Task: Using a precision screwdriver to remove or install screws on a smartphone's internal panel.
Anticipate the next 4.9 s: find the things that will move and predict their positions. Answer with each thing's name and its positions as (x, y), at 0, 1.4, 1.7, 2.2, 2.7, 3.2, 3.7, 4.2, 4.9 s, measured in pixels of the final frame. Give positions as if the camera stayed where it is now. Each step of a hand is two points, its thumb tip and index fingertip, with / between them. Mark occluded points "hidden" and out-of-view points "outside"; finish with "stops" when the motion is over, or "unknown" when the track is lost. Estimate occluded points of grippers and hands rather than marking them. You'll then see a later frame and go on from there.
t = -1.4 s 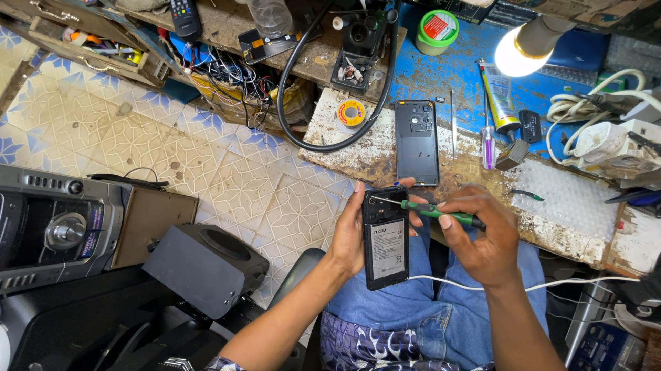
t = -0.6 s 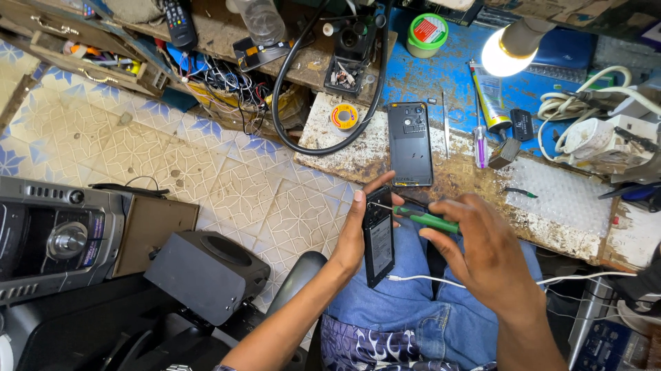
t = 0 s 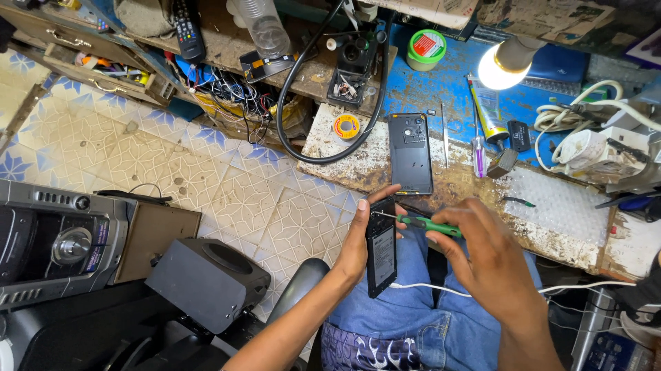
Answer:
opened black smartphone with exposed battery: (381, 246) (379, 244) (380, 244) (377, 242) (378, 243) (378, 243) (377, 243) (368, 230) (372, 230)
green-handled precision screwdriver: (426, 224) (476, 176) (469, 175) (469, 185) (445, 208) (444, 207) (443, 208) (422, 219) (425, 215)
left hand: (363, 202)/(398, 188) (345, 195)/(391, 189) (342, 201)/(390, 198) (339, 189)/(392, 190) (342, 187)/(394, 191) (342, 187)/(397, 192) (341, 188)/(395, 191) (333, 195)/(383, 184) (336, 195)/(386, 194)
right hand: (430, 238)/(438, 222) (473, 178)/(478, 171) (467, 179)/(468, 171) (478, 187)/(478, 181) (458, 207)/(453, 204) (453, 207)/(449, 204) (453, 206)/(450, 204) (428, 221)/(426, 217) (429, 218)/(449, 226)

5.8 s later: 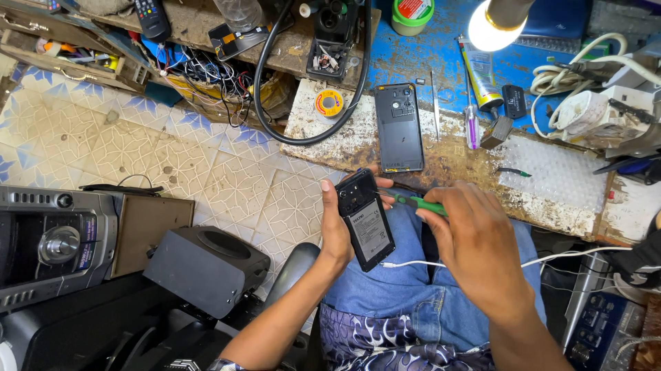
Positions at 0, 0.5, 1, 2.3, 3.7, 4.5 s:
green-handled precision screwdriver: (418, 203) (415, 214) (391, 218) (410, 221) (462, 150) (447, 152)
left hand: (323, 184)/(377, 170) (318, 174)/(379, 167) (321, 176)/(382, 168) (350, 190)/(389, 165) (318, 169)/(376, 162) (322, 168)/(380, 160)
right hand: (419, 214)/(430, 203) (411, 226)/(426, 220) (395, 226)/(398, 219) (409, 238)/(418, 221) (462, 152)/(465, 148) (457, 150)/(453, 145)

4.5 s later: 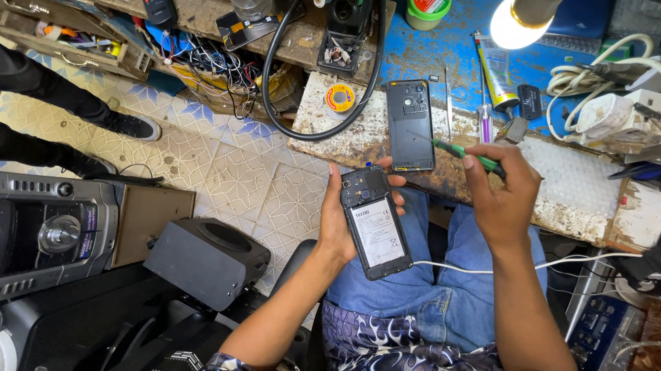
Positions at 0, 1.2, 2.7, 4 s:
green-handled precision screwdriver: (463, 154) (454, 179) (451, 185) (422, 227)
left hand: (332, 166)/(391, 160) (332, 166)/(394, 159) (322, 169)/(383, 148) (325, 168)/(398, 160)
right hand: (474, 153)/(470, 147) (465, 181)/(468, 182) (462, 191)/(461, 190) (443, 239)/(442, 237)

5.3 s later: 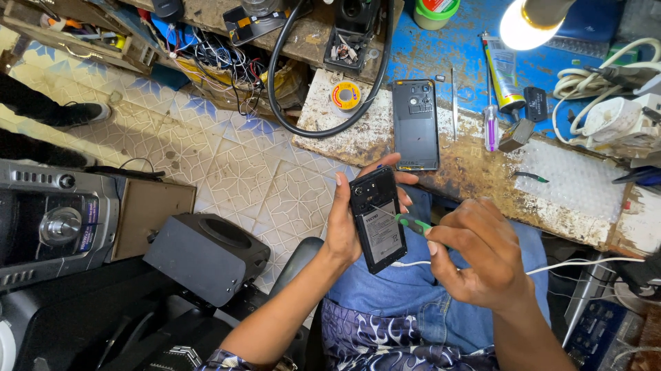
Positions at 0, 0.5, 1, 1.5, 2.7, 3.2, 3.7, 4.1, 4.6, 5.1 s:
green-handled precision screwdriver: (421, 227) (420, 225) (419, 219) (420, 216) (451, 198) (466, 154) (462, 159) (478, 160) (475, 163) (466, 168)
left hand: (337, 174)/(399, 158) (338, 172)/(399, 158) (337, 172)/(391, 152) (340, 171)/(389, 152) (340, 168)/(393, 157) (335, 166)/(387, 156) (339, 164)/(391, 157) (329, 163)/(392, 152) (330, 170)/(395, 156) (329, 174)/(401, 159)
right hand: (432, 238)/(431, 238) (431, 238)/(432, 238) (427, 236)/(430, 221) (419, 232)/(436, 221) (455, 210)/(466, 204) (463, 155)/(467, 153) (476, 156)/(480, 157) (497, 150)/(501, 151) (495, 157)/(498, 155) (487, 159)/(493, 164)

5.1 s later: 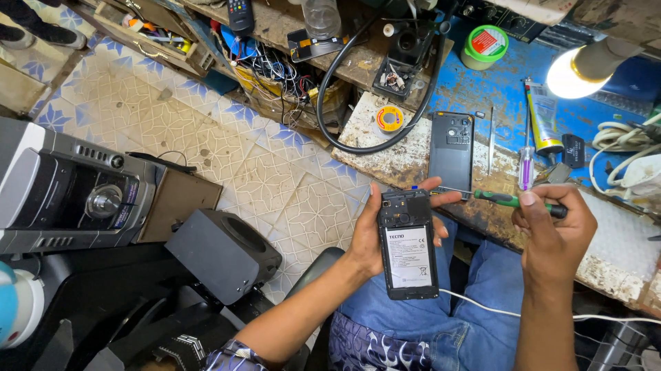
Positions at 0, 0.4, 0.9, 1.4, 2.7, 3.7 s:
green-handled precision screwdriver: (504, 199) (502, 201) (503, 205) (495, 209) (480, 238) (471, 228)
left hand: (374, 185)/(442, 181) (373, 184)/(442, 182) (373, 183)/(443, 182) (376, 185)/(442, 182) (378, 184)/(445, 187) (390, 195)/(436, 181)
right hand: (527, 193)/(531, 199) (524, 194)/(528, 199) (521, 201)/(527, 205) (510, 206)/(519, 212) (489, 246)/(503, 242) (474, 232)/(481, 223)

